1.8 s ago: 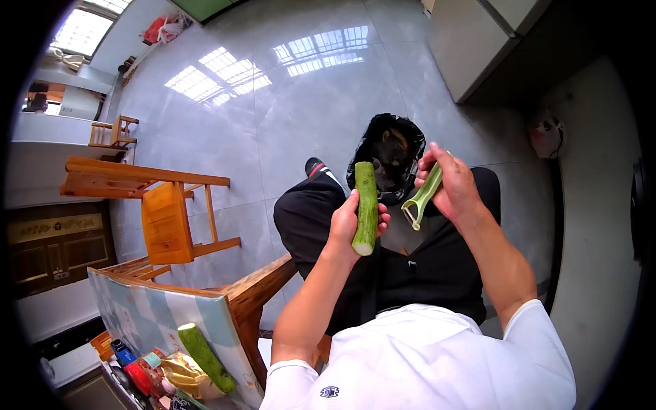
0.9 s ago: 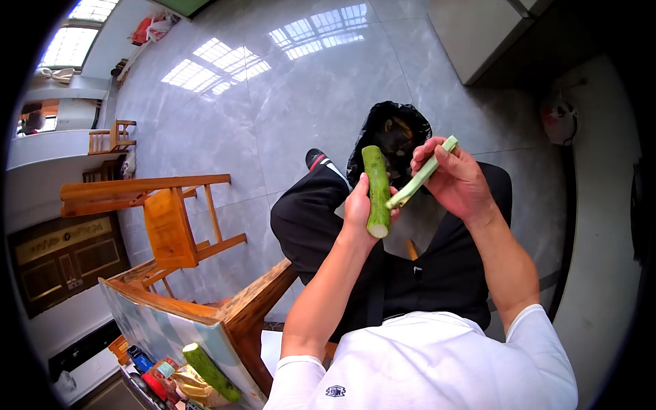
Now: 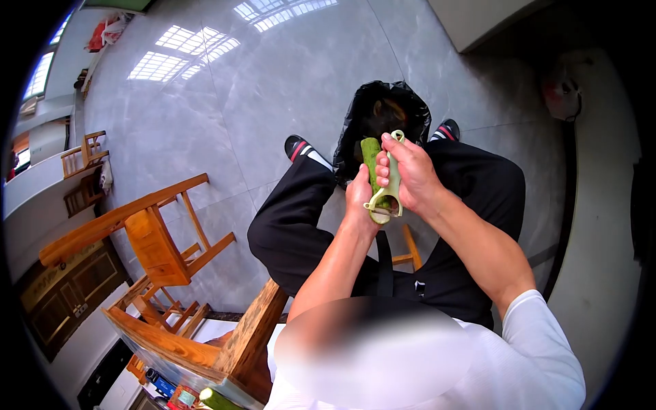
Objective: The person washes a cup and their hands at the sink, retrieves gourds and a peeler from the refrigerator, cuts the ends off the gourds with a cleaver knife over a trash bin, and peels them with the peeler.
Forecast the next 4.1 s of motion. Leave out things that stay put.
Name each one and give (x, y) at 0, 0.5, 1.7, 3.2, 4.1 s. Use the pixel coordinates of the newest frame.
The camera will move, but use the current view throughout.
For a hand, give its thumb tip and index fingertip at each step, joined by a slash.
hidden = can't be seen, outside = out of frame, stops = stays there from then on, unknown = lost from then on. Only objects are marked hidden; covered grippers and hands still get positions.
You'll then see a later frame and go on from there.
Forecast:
green gourd: (374, 178) (373, 172) (376, 172) (367, 166) (375, 171)
light green peeler: (393, 177) (389, 168) (390, 141) (385, 154) (387, 145)
left hand: (364, 164)/(377, 165) (363, 159)/(379, 157) (363, 156)/(382, 163) (351, 157)/(372, 153) (358, 156)/(380, 164)
right hand: (385, 134)/(388, 146) (378, 131)/(381, 141) (381, 111)/(386, 119) stops

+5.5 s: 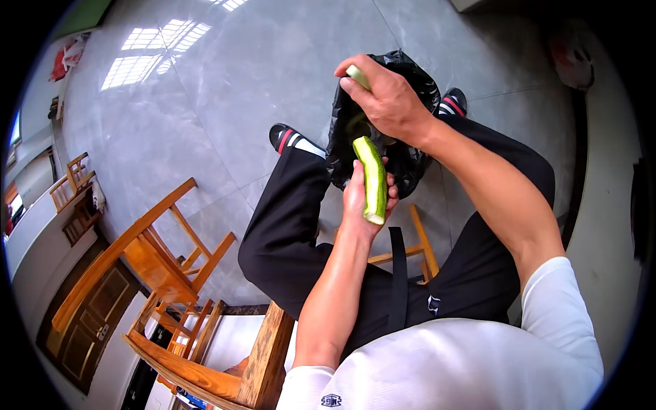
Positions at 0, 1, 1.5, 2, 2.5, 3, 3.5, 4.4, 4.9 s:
green gourd: (374, 179) (364, 169) (367, 168) (374, 173) (368, 167) (380, 177) (380, 189) (367, 166) (365, 167)
light green peeler: (359, 78) (386, 163) (393, 163) (400, 153) (390, 159) (390, 139) (384, 112) (392, 152) (390, 157)
left hand: (355, 160)/(384, 162) (345, 158)/(368, 164) (347, 158)/(373, 152) (352, 157)/(380, 153) (342, 156)/(372, 155) (355, 156)/(385, 162) (363, 163)/(397, 168) (345, 154)/(373, 146) (348, 155)/(371, 151)
right hand: (345, 84)/(341, 75) (377, 106)/(376, 126) (383, 109)/(383, 127) (390, 105)/(391, 120) (377, 107)/(378, 125) (379, 93)/(380, 110) (375, 72)/(376, 86) (386, 96)/(384, 114) (382, 103)/(382, 121)

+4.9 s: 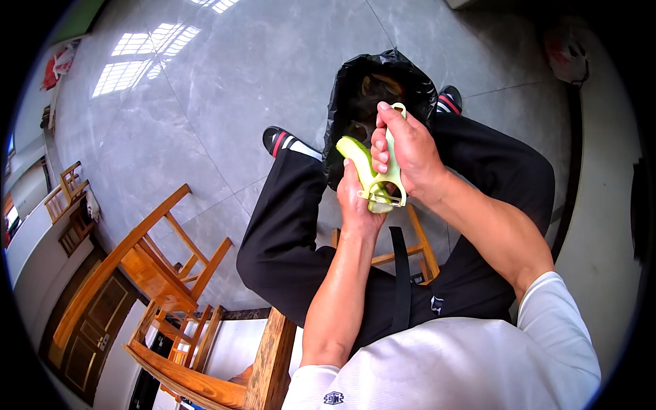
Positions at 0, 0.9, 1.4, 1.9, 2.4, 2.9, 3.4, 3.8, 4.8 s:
green gourd: (365, 171) (374, 179) (377, 193) (369, 177) (364, 173) (372, 173) (377, 181) (377, 194) (365, 181)
light green peeler: (392, 161) (387, 134) (381, 109) (400, 121) (391, 165) (398, 160) (392, 143) (387, 119) (389, 108)
left hand: (347, 158)/(370, 154) (358, 159)/(383, 165) (363, 172)/(398, 165) (343, 158)/(379, 154) (338, 156)/(367, 158) (351, 157)/(375, 152) (358, 159)/(385, 168) (364, 170)/(398, 171) (347, 159)/(378, 157)
right hand: (382, 106)/(382, 124) (378, 83)/(377, 101) (370, 72)/(371, 87) (394, 71)/(391, 86) (388, 108)/(385, 126) (394, 106)/(392, 123) (385, 92)/(384, 110) (381, 73)/(380, 87) (375, 82)/(378, 95)

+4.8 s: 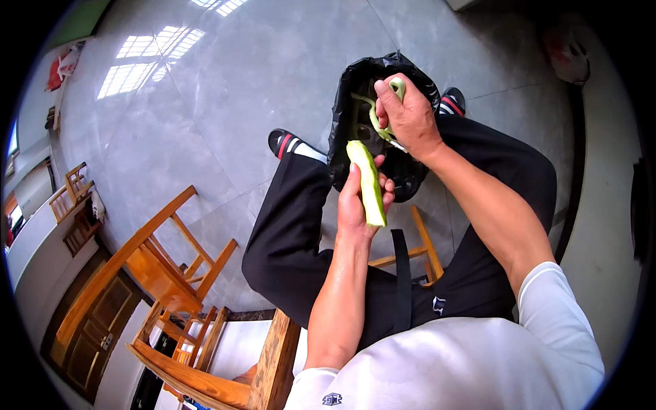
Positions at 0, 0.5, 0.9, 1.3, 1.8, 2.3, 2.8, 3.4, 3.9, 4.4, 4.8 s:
green gourd: (369, 182) (369, 177) (367, 179) (367, 179) (372, 177) (369, 174) (377, 188) (380, 181) (375, 189) (382, 186) (380, 187)
light green peeler: (392, 111) (400, 152) (402, 130) (385, 103) (402, 134) (390, 165) (385, 163) (387, 143) (386, 124) (379, 124) (386, 115)
left hand: (351, 161)/(381, 159) (344, 157)/(371, 153) (349, 157)/(373, 159) (353, 157)/(369, 160) (356, 158)/(374, 159) (354, 160)/(369, 165) (359, 159)/(376, 160) (365, 161)/(382, 166) (360, 171)/(386, 167) (371, 167)/(389, 166) (365, 168)/(392, 165)
right hand: (378, 85)/(381, 98) (399, 100)/(396, 117) (407, 84)/(402, 95) (382, 95)/(385, 95) (394, 98)/(392, 104) (382, 111)/(381, 130) (375, 110)/(375, 127) (381, 92)/(380, 110) (378, 82)/(378, 96) (368, 79)/(368, 97) (377, 78)/(379, 91)

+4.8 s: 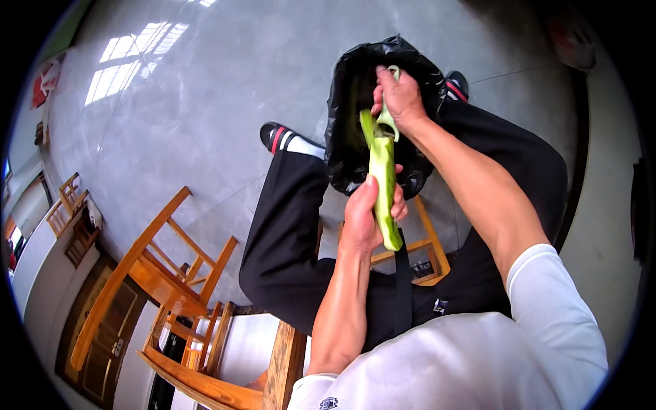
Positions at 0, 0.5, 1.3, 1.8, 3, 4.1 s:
green gourd: (383, 191) (374, 185) (371, 182) (369, 182) (380, 193) (364, 174)
light green peeler: (387, 108) (386, 101) (411, 142) (392, 179) (384, 160) (377, 164)
left hand: (367, 171)/(396, 166) (355, 162)/(387, 159) (348, 162)/(377, 158) (353, 163)/(368, 170) (372, 163)/(385, 157) (331, 156)/(370, 145)
right hand: (376, 66)/(378, 81) (368, 90)/(375, 96) (405, 82)/(401, 103) (374, 119)/(375, 143) (372, 103)/(373, 133) (361, 102)/(357, 133)

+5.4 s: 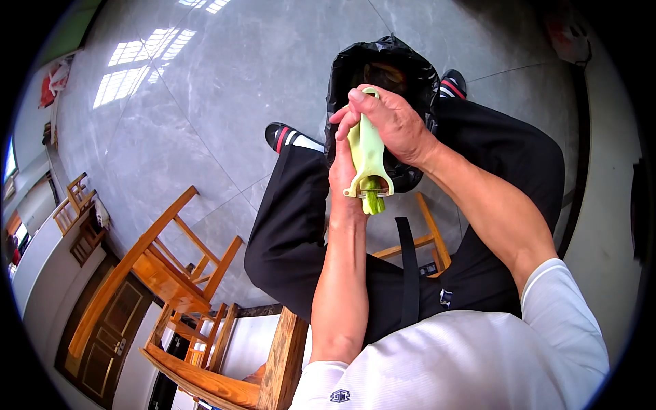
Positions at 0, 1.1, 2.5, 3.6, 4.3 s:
green gourd: (367, 178) (365, 179) (368, 164) (366, 155) (371, 160)
light green peeler: (370, 147) (369, 143) (376, 121) (371, 110) (374, 111)
left hand: (332, 135)/(361, 129) (348, 137)/(369, 147) (359, 156)/(382, 155) (360, 166)/(378, 151) (366, 169)/(385, 158)
right hand: (352, 93)/(347, 114) (359, 89)/(347, 108) (361, 65)/(357, 91) (355, 52)/(351, 81) (367, 56)/(358, 81)

